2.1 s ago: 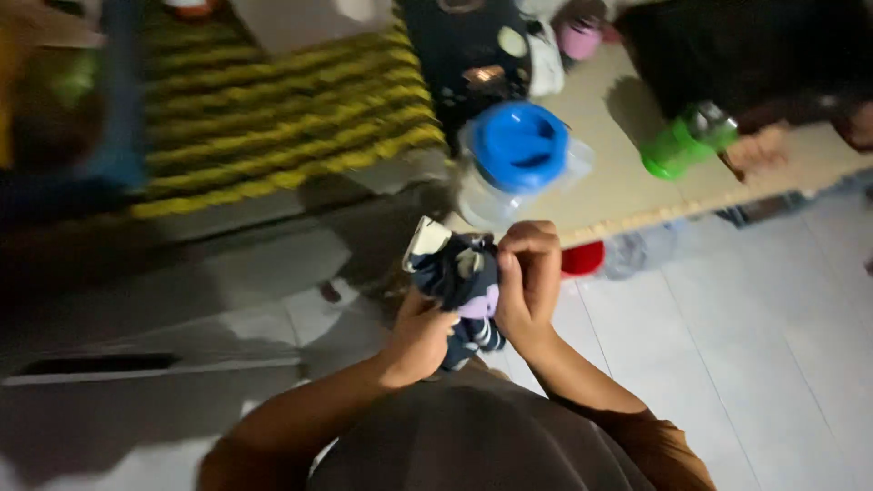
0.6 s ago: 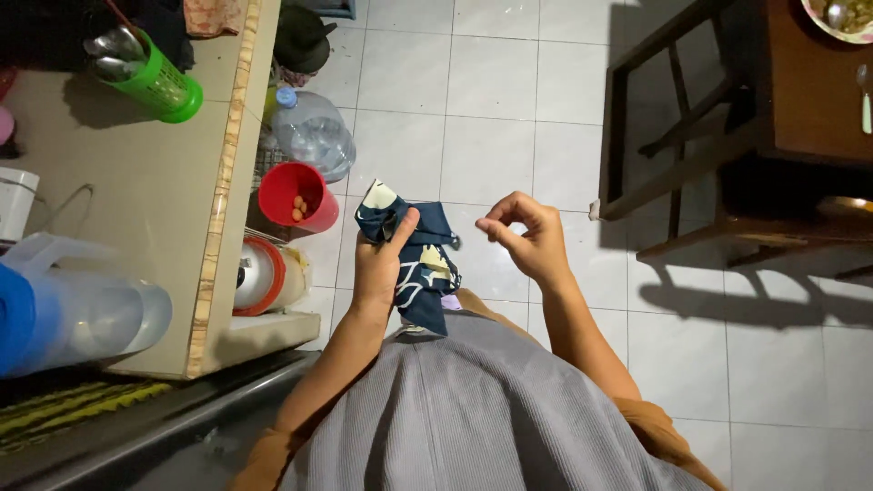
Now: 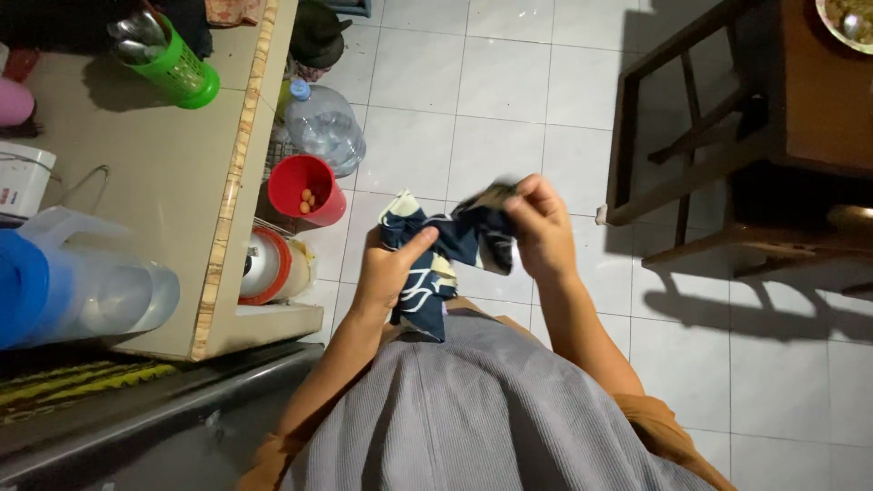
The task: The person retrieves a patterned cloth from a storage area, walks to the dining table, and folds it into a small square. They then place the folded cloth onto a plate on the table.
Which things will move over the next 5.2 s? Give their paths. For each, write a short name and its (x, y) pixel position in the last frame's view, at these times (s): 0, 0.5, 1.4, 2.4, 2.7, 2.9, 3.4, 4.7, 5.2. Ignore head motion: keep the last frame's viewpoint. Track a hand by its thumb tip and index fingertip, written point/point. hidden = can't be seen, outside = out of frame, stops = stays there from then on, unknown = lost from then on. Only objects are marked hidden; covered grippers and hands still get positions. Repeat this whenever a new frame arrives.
bunch of navy leaf-patterned cloths: (436, 256) (497, 239) (481, 295) (504, 300) (494, 303) (492, 299) (519, 280) (524, 250) (582, 248)
left hand: (432, 234)/(431, 230) (414, 216)/(401, 208) (497, 256)/(496, 250) (527, 286)/(527, 281) (523, 284)/(512, 283) (507, 266)/(506, 265) (504, 245)/(504, 243) (480, 186)/(488, 189) (449, 179)/(450, 179)
right hand: (511, 197)/(517, 199) (665, 198)/(659, 196) (502, 274)/(511, 277) (541, 277)/(542, 277) (531, 277)/(534, 263) (528, 281)/(528, 278) (536, 300)/(538, 296) (644, 222)/(635, 228) (774, 252)/(757, 259)

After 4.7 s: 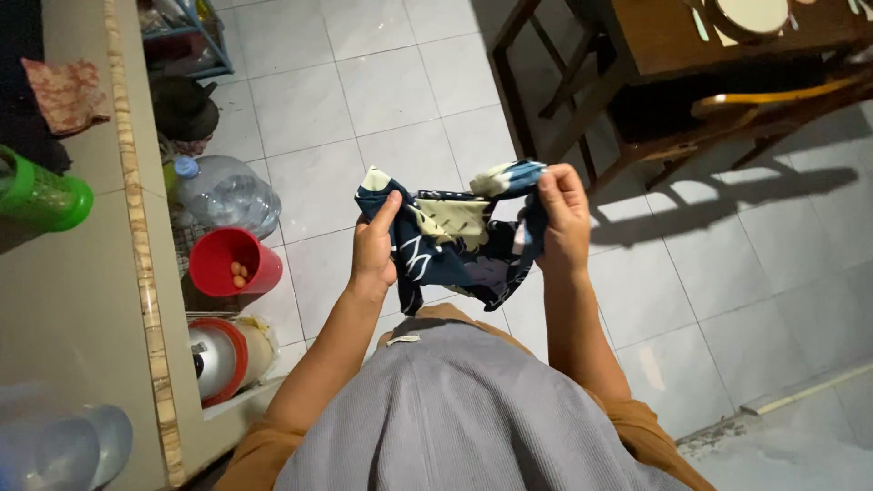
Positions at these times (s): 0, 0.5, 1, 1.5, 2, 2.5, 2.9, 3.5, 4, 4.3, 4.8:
navy leaf-patterned cloth: hidden hidden hidden hidden hidden hidden hidden hidden (411, 252) (459, 264) (555, 236)
bunch of navy leaf-patterned cloths: (457, 239) (506, 217) (463, 244) (468, 246) (479, 247) (506, 227) (481, 247) (465, 315) (484, 327) (469, 333) (562, 319)
left hand: (395, 196)/(404, 196) (366, 200)/(367, 200) (400, 200)/(412, 195) (407, 190)/(423, 200) (480, 231)/(475, 214) (420, 199)/(417, 204) (443, 198)/(434, 177) (458, 277)/(469, 267) (422, 246)/(433, 227) (463, 243)/(484, 241) (574, 199)/(576, 198)
right hand: (546, 174)/(541, 182) (650, 160)/(641, 171) (517, 188)/(514, 179) (488, 196)/(506, 223) (469, 198)/(479, 224) (648, 208)/(630, 209) (533, 212)/(530, 234) (510, 286)/(509, 308) (522, 343)/(529, 361) (510, 293)/(522, 274) (572, 257)/(571, 267)

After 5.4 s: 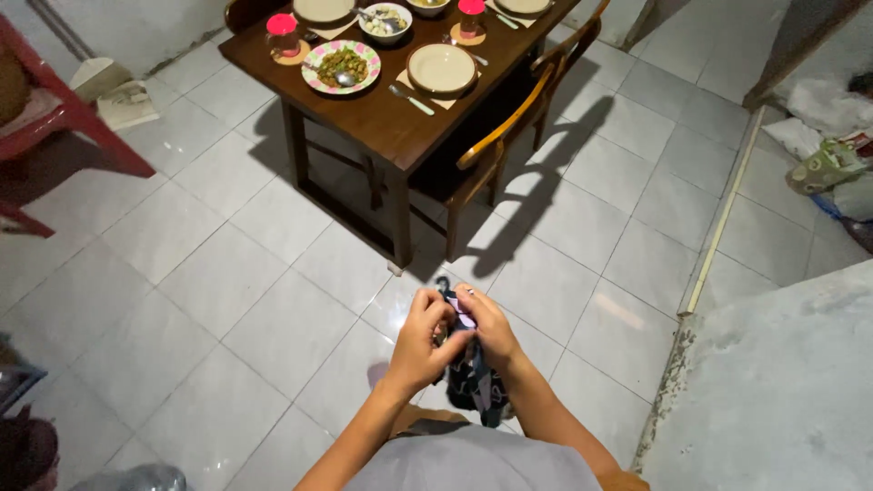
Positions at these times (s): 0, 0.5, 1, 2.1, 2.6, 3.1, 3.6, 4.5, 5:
navy leaf-patterned cloth: (447, 325) (349, 156) (396, 124) (475, 78) (497, 111) (486, 103) (468, 103) (411, 113) (396, 137)
bunch of navy leaf-patterned cloths: (476, 375) (431, 203) (453, 202) (490, 57) (500, 138) stops
left hand: (465, 334)/(455, 322) (333, 151)/(345, 153) (395, 123)/(397, 129) (472, 61)/(472, 64) (496, 110)/(493, 117) (485, 99)/(482, 104) (466, 91)/(465, 105) (370, 87)/(378, 89) (340, 111)/(346, 118)
right hand: (461, 292)/(453, 303) (475, 169)/(478, 187) (499, 121)/(500, 123) (544, 15)/(535, 23) (508, 138)/(519, 127) (509, 136)/(496, 123) (470, 108)/(475, 102) (429, 112)/(430, 109) (410, 99)/(415, 98)

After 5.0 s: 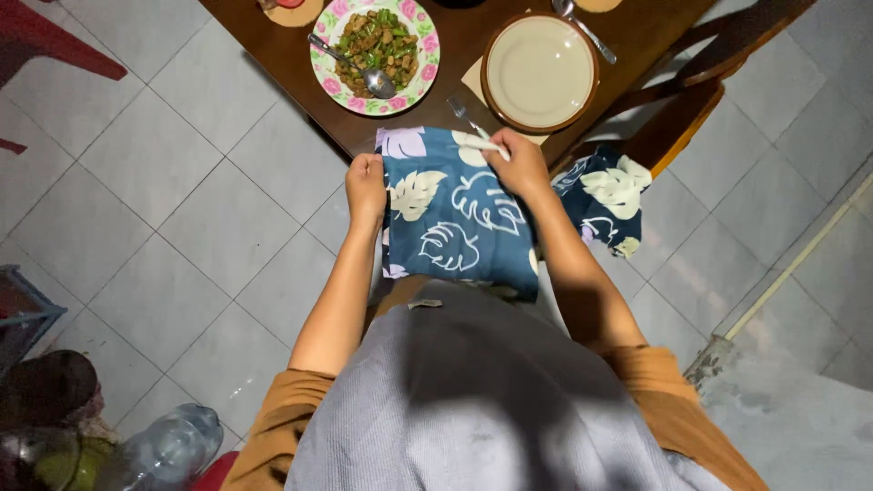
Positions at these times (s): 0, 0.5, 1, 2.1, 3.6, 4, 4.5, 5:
navy leaf-patterned cloth: (454, 211) (447, 180) (440, 176) (443, 175) (445, 171) (442, 161) (435, 169) (437, 184)
left hand: (377, 156)/(385, 165) (389, 169)/(382, 147) (402, 218)/(416, 210) (433, 239)/(435, 212) (372, 150)/(374, 137) (400, 169)/(393, 144) (446, 230)/(444, 196) (409, 222)/(413, 203)
right hand: (485, 153)/(492, 147) (442, 224)/(441, 197) (506, 217)/(510, 204) (509, 219)/(500, 192) (511, 167)/(521, 163) (493, 178)/(508, 149) (477, 224)/(477, 211) (489, 218)/(493, 211)

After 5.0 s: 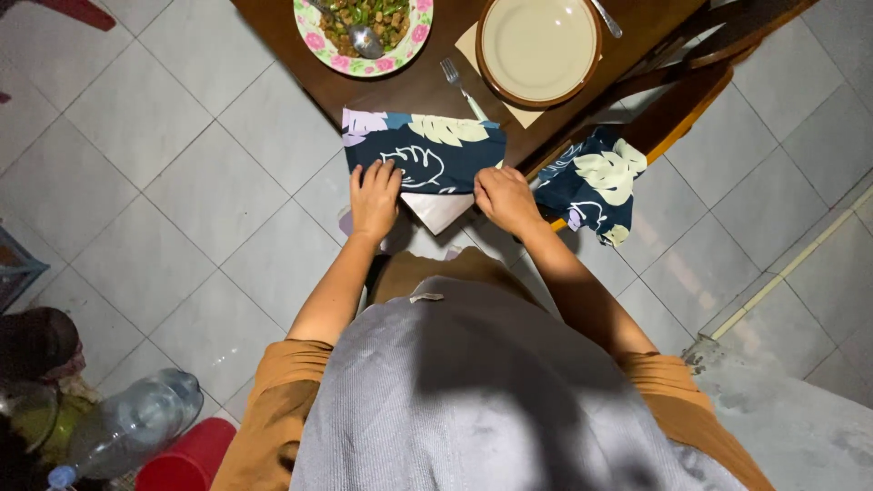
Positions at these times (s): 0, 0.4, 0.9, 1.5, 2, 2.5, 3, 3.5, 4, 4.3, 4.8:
left hand: (393, 192)/(399, 172) (370, 174)/(379, 160) (370, 167)/(373, 158) (350, 127)/(348, 115) (343, 110)/(343, 107) (346, 122)/(344, 111) (432, 169)/(433, 136) (431, 177)/(430, 138) (400, 155)/(379, 119) (448, 194)/(444, 157) (460, 211)/(448, 163)
right hand: (476, 193)/(480, 185) (472, 200)/(479, 185) (467, 192)/(469, 176) (487, 150)/(494, 150) (487, 144)/(493, 145) (486, 142)/(492, 143) (482, 141)/(493, 141) (424, 175)/(431, 139) (465, 194)/(482, 156) (471, 185)/(486, 151) (473, 184)/(481, 174)

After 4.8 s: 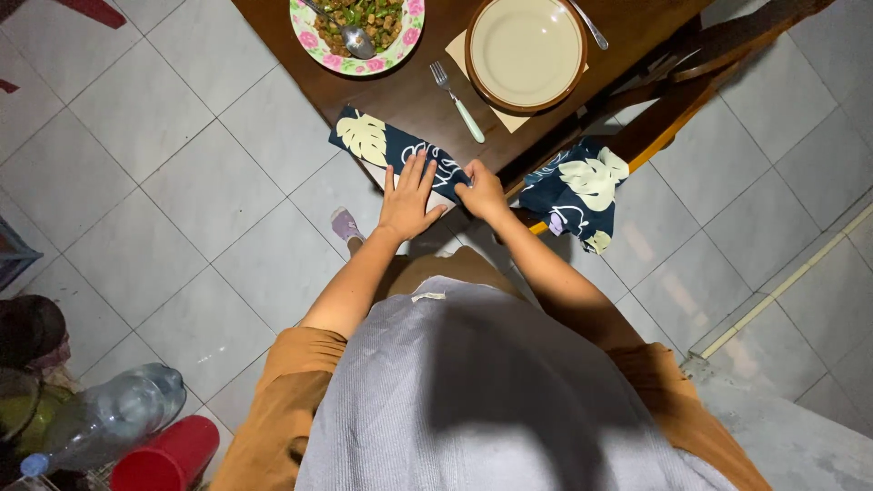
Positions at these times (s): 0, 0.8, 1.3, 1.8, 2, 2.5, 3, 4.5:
navy leaf-patterned cloth: (402, 154) (406, 158) (411, 164) (422, 170) stops
left hand: (443, 210)/(432, 161) (409, 179)/(417, 176) (413, 184)/(416, 176) (396, 186)/(406, 184) (402, 180)/(403, 181) (405, 194)/(400, 185) (402, 200)/(396, 185) (426, 201)/(401, 167)
right hand: (457, 183)/(465, 174) (447, 176)/(423, 157) (431, 208)/(416, 189) (435, 173)/(430, 176) (431, 148)/(433, 159) (434, 143)/(435, 127) (424, 128)/(433, 125) (403, 155)/(394, 126)

